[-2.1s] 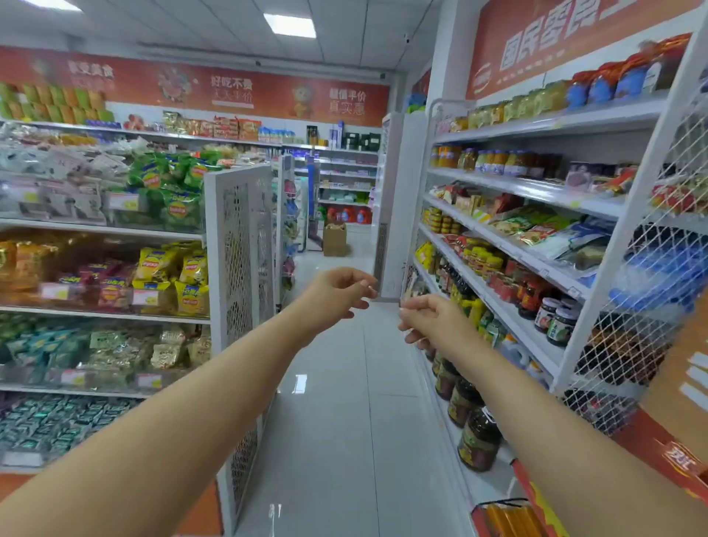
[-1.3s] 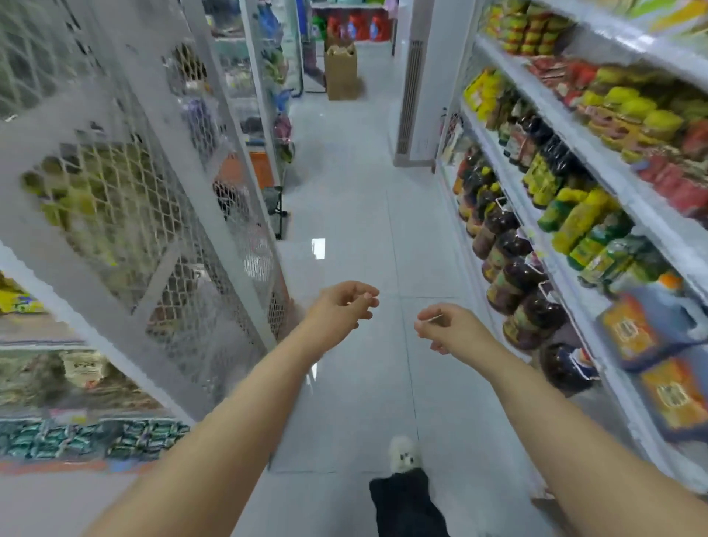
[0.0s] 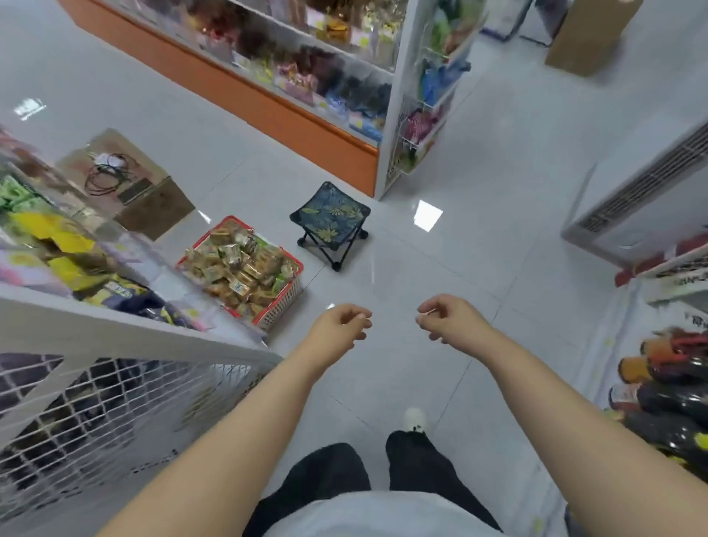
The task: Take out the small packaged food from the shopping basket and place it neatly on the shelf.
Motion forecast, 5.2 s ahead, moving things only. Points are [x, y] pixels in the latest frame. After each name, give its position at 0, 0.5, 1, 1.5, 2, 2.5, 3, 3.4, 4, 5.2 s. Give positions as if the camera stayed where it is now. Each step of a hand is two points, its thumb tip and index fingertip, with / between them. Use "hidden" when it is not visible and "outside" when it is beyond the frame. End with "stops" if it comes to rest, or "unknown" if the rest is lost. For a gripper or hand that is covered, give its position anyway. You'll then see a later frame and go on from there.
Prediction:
clear-wrapped cracker packet: hidden hidden hidden hidden hidden hidden [226, 272] [230, 280] [230, 253] [179, 256]
left hand: [360, 315]/[372, 315] [318, 205]/[326, 205] [258, 170]/[264, 163] [222, 181]/[224, 176] [186, 197]/[184, 191] [202, 217]/[200, 214] [233, 279]/[228, 285] [236, 285]/[223, 298] [228, 260]/[221, 270] [204, 277]/[189, 288]
right hand: [418, 317]/[420, 314] [352, 190]/[354, 190] [287, 143]/[285, 142] [225, 144]/[225, 145] [177, 163]/[172, 164] [168, 203]/[165, 202] [225, 266]/[223, 269] [225, 278]/[221, 280] [228, 255]/[224, 258] [178, 258]/[165, 259]

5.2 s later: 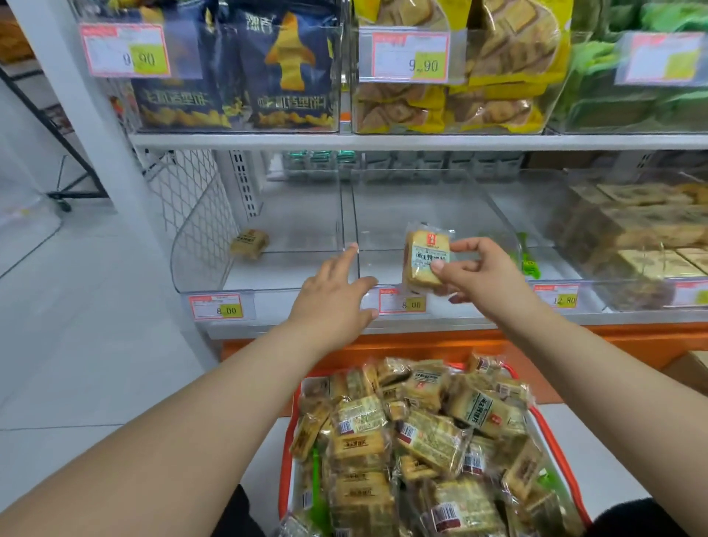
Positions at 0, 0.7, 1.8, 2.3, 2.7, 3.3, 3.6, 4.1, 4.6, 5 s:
clear-wrapped cracker packet: [427, 259] [374, 259] [367, 237] stops
clear-wrapped cracker packet: [434, 440] [434, 440] [434, 440] [422, 443] [442, 374] [413, 298] [418, 236] [411, 245] [390, 236] [393, 239]
left hand: [378, 306]/[375, 273] [378, 291]/[374, 281] [373, 292]/[372, 276] [398, 418]/[415, 398] [419, 383]/[428, 351] [399, 271]/[408, 266] [375, 258]/[366, 223] [364, 268]/[367, 244] [367, 271]/[367, 245] [368, 275]/[366, 246]
right hand: [432, 263]/[447, 250] [372, 272]/[386, 265] [403, 243]/[398, 234] [435, 483]/[423, 420] [449, 351]/[427, 377] [398, 337]/[409, 268] [405, 259]/[420, 224] [402, 257]/[421, 255] [400, 252]/[398, 237] [402, 254]/[416, 232]

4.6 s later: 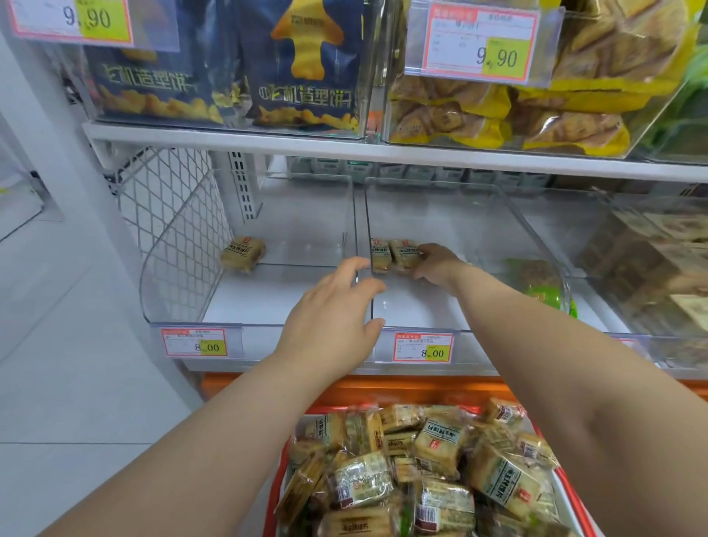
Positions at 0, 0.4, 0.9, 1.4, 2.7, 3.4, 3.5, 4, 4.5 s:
clear-wrapped cracker packet: hidden hidden hidden [391, 536] [474, 287] [444, 259] [438, 260] stops
left hand: [384, 311]/[385, 276] [384, 315]/[383, 277] [420, 462]/[421, 454] outside/[418, 493] [474, 316]/[464, 253] [447, 272]/[443, 242] [437, 266]/[440, 242] [418, 269]/[429, 239] [448, 278]/[439, 264]
right hand: [415, 274]/[413, 256] [419, 280]/[435, 252] [475, 511]/[465, 480] outside [532, 310]/[529, 293] [537, 309]/[523, 304] [537, 309]/[523, 304] [534, 309]/[521, 306] [524, 325]/[518, 307]

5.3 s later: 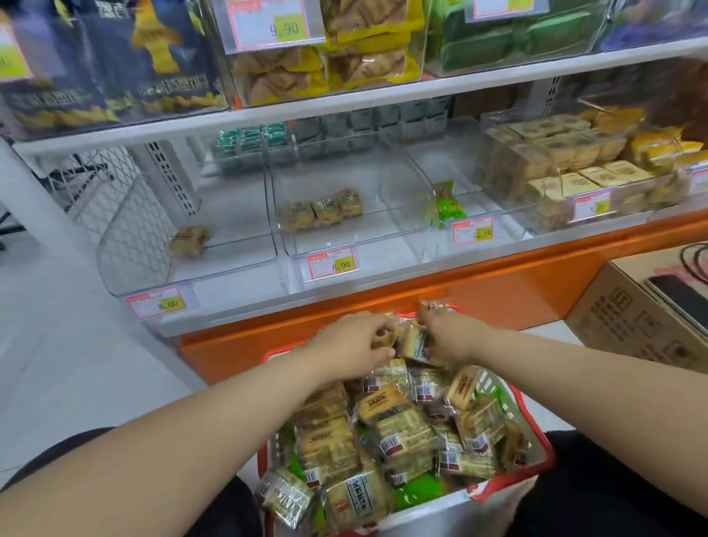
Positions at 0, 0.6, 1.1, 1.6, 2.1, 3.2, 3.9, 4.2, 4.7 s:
clear-wrapped cracker packet: [416, 343] [399, 295] [389, 250] [381, 183] [373, 194] stops
clear-wrapped cracker packet: [462, 387] [462, 387] [462, 387] [462, 387] hidden hidden [460, 392] [430, 360] [380, 293]
left hand: [395, 349]/[396, 324] [388, 297]/[382, 277] [394, 277]/[385, 215] [387, 196]/[370, 170] [380, 207]/[374, 187] [347, 221]/[344, 192] [406, 355]/[410, 335] [413, 367]/[409, 339] [369, 308]/[368, 277]
right hand: [438, 345]/[421, 317] [396, 291]/[407, 268] [392, 244]/[401, 244] [414, 222]/[414, 193] [417, 219]/[416, 199] [416, 218]/[416, 187] [489, 407]/[453, 366] [440, 377]/[438, 353] [386, 262]/[388, 238]

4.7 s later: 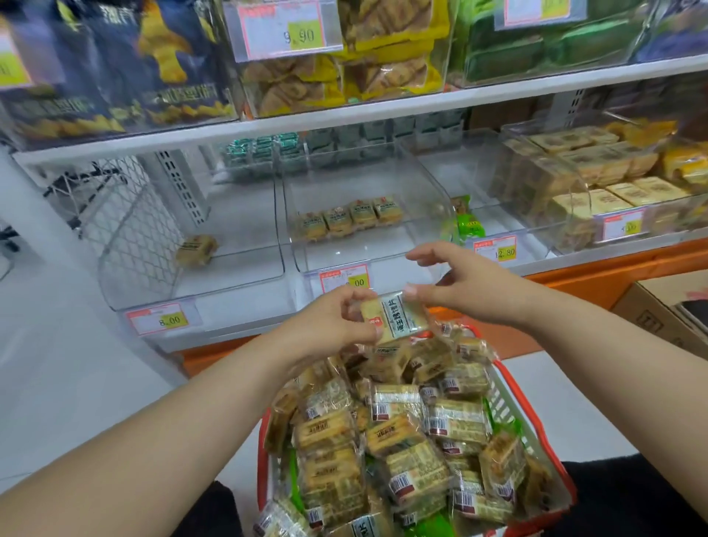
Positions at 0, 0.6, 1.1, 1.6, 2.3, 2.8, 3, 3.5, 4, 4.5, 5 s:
clear-wrapped cracker packet: [393, 317] [343, 207] [328, 259] [314, 248] stops
clear-wrapped cracker packet: [325, 430] [325, 430] [325, 430] [325, 430] [325, 430] [325, 430] [327, 431] [345, 382] [339, 314] [358, 238] [339, 244]
left hand: [382, 334]/[380, 299] [297, 254]/[283, 211] [300, 277]/[284, 211] [303, 280]/[284, 205] [343, 343]/[342, 312] [318, 407]/[318, 413] [322, 452]/[316, 420] [318, 377]/[343, 348] [320, 285]/[317, 270] [305, 265]/[286, 219] [311, 269]/[288, 219]
right hand: [402, 285]/[403, 259] [345, 209]/[356, 207] [334, 257]/[340, 260] [321, 248]/[320, 249] [384, 391]/[380, 382] [373, 404]/[376, 403] [379, 404]/[382, 407] [358, 382]/[357, 378] [343, 323]/[353, 313] [360, 239]/[368, 239] [344, 245]/[348, 247]

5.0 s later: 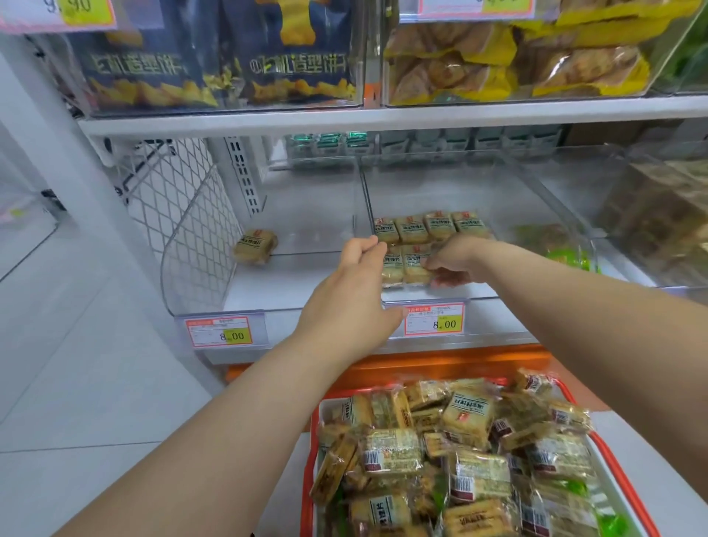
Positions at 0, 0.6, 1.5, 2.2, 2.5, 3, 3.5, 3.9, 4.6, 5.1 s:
clear-wrapped cracker packet: [417, 262] [447, 276] [425, 262] [426, 266] [426, 266] [426, 266] [426, 266] [426, 266] [426, 266] hidden
clear-wrapped cracker packet: hidden hidden hidden hidden hidden outside [501, 505] [520, 423] [484, 229] [457, 263]
left hand: [407, 303]/[383, 234] [415, 348]/[407, 274] [399, 334]/[379, 247] [404, 336]/[380, 250] [414, 359]/[396, 272] outside/[431, 495] outside/[447, 451] [540, 482]/[528, 337] [488, 250]/[472, 205] [460, 275]/[466, 242]
right hand: [424, 266]/[428, 268] [462, 286]/[473, 266] [435, 274]/[441, 275] [439, 273]/[437, 265] [474, 277]/[469, 257] outside/[473, 527] [507, 533]/[500, 503] [508, 406]/[509, 376] [545, 280]/[543, 252] [546, 280]/[540, 246]

